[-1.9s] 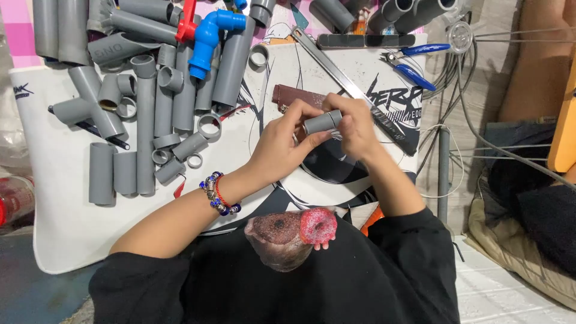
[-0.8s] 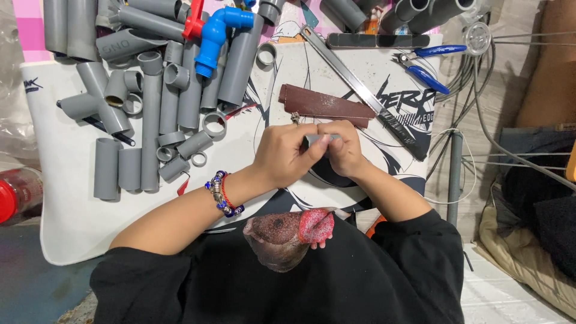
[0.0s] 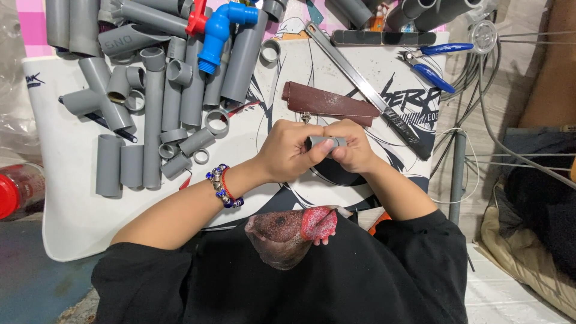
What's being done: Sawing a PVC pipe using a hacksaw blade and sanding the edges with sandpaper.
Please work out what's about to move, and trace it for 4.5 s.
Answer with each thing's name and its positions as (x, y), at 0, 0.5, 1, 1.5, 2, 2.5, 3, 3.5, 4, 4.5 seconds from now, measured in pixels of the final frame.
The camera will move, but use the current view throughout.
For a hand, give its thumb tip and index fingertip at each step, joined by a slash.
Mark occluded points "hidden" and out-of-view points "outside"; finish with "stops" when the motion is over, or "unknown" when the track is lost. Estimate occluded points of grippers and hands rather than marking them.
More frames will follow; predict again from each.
short gray PVC pipe piece: (327, 142) (322, 137) (325, 145) (323, 129) (324, 108) (320, 102) (322, 101) (320, 98) (321, 99) (324, 100)
hacksaw blade with black handle: (368, 92) (368, 92) (368, 92) (368, 92) (368, 92) (369, 90) (388, 108) (355, 124) (345, 117) (346, 130)
left hand: (331, 143)/(326, 147) (325, 133)/(307, 145) (329, 134)/(305, 157) (322, 118)/(309, 137) (318, 114)/(317, 99) (325, 114)/(316, 97) (321, 108)/(316, 98) (322, 107)/(316, 98) (325, 108)/(318, 101) (325, 110)/(320, 101)
right hand: (335, 150)/(335, 153) (396, 146)/(327, 143) (333, 154)/(338, 157) (326, 136)/(330, 142) (356, 112)/(376, 100) (397, 140)/(412, 129) (420, 164)/(432, 153) (381, 184)/(386, 171) (366, 180)/(369, 178) (364, 191)/(365, 186)

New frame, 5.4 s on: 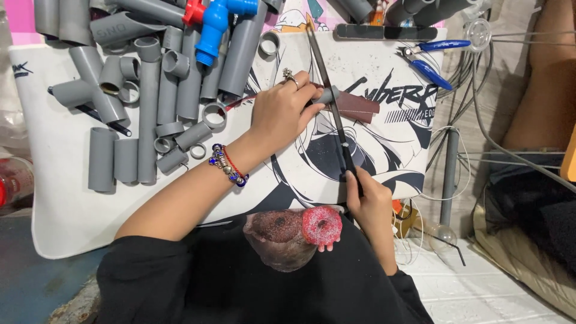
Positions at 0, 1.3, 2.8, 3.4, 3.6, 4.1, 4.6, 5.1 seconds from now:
hacksaw blade with black handle: (335, 110) (340, 111) (335, 115) (337, 121) (337, 121) (337, 121) (339, 129) (347, 134)
left hand: (322, 105)/(315, 98) (322, 97)/(324, 87) (318, 100)/(317, 93) (321, 100)/(323, 89) (324, 103)/(324, 93) (318, 100)/(317, 94) stops
right hand: (351, 175)/(349, 172) (355, 179)/(359, 161) (353, 178)/(356, 158) (383, 102)/(370, 96) (375, 105)/(366, 99) (368, 154)/(374, 166) (340, 184)/(354, 195) (362, 187)/(372, 198)

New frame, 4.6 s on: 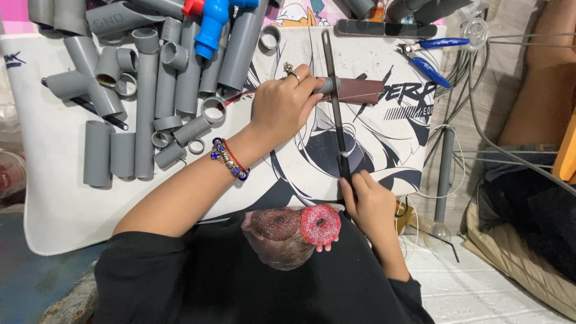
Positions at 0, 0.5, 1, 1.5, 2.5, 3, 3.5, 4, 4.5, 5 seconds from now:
hacksaw blade with black handle: (339, 125) (348, 130) (363, 134) (378, 143) (400, 103) (357, 100) (344, 102) (337, 102) (339, 99) (337, 95)
right hand: (340, 181)/(353, 192) (361, 184)/(371, 196) (401, 191)/(397, 193) (424, 199)/(422, 195) (408, 177)/(403, 166) (369, 171)/(384, 154) (357, 174)/(362, 157) (351, 174)/(354, 158) (357, 169)/(357, 153) (348, 165)/(348, 149)

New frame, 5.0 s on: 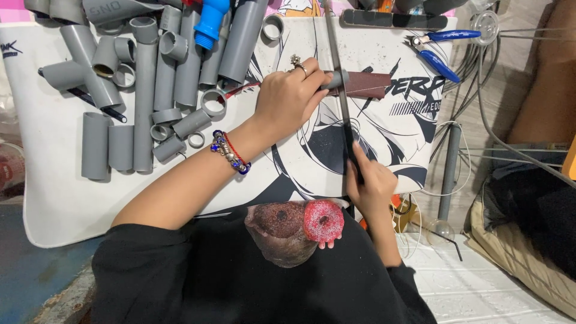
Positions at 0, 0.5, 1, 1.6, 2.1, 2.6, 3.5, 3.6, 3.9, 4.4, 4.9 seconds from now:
hacksaw blade with black handle: (343, 90) (341, 91) (345, 107) (344, 99) (337, 92) (331, 94) (334, 88) (334, 88) (336, 86) (339, 96) (338, 97)
left hand: (328, 90)/(323, 83) (325, 88)/(324, 79) (323, 88)/(323, 80) (328, 91)/(325, 81) (322, 92)/(319, 84) (317, 96)/(318, 87) (327, 98)/(324, 80) (324, 92)/(324, 79) (326, 88)/(325, 78) (322, 85)/(326, 79) (321, 85)/(325, 84)
right hand: (352, 162)/(353, 146) (357, 163)/(358, 149) (358, 175)/(360, 162) (359, 171)/(361, 156) (353, 166)/(353, 151) (345, 170)/(346, 152) (342, 162)/(347, 145) (344, 163)/(349, 146) (347, 163)/(349, 143) (354, 171)/(353, 154) (348, 171)/(349, 154)

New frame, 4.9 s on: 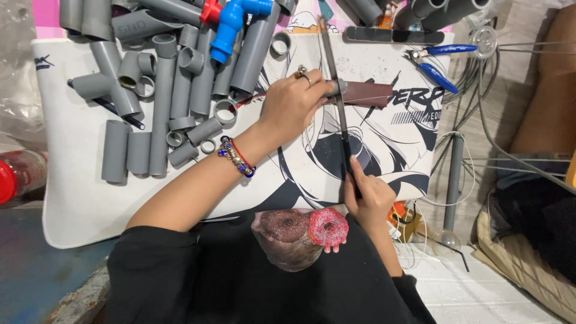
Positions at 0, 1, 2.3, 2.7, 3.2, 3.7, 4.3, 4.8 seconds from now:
hacksaw blade with black handle: (341, 106) (343, 113) (343, 105) (346, 109) (349, 118) (342, 105) (348, 121) (346, 115)
right hand: (351, 176)/(352, 160) (359, 180)/(358, 164) (361, 175)/(360, 159) (363, 181)/(361, 164) (373, 187)/(370, 170) (353, 175)/(355, 160) (368, 188)/(369, 175) (363, 181)/(365, 167)

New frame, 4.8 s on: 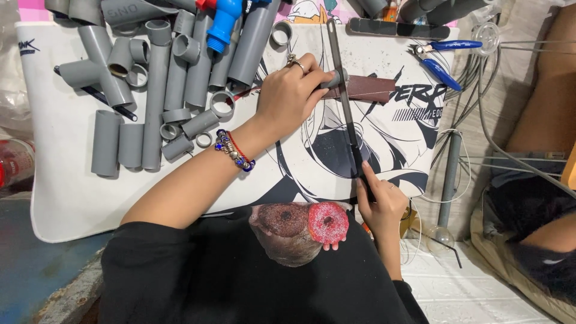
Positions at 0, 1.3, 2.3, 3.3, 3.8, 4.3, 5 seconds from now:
hacksaw blade with black handle: (347, 111) (343, 106) (340, 105) (340, 89) (339, 97) (344, 102) (349, 121)
left hand: (325, 87)/(327, 78) (325, 87)/(329, 83) (319, 82)/(325, 77) (328, 95)/(332, 88) (325, 89)/(329, 83) (325, 99)/(326, 92) (323, 96)/(323, 90)
right hand: (363, 178)/(365, 165) (362, 173)/(363, 161) (356, 172)/(358, 159) (351, 157)/(353, 141) (351, 169)/(353, 155) (371, 165)/(377, 152) (374, 185)/(370, 166)

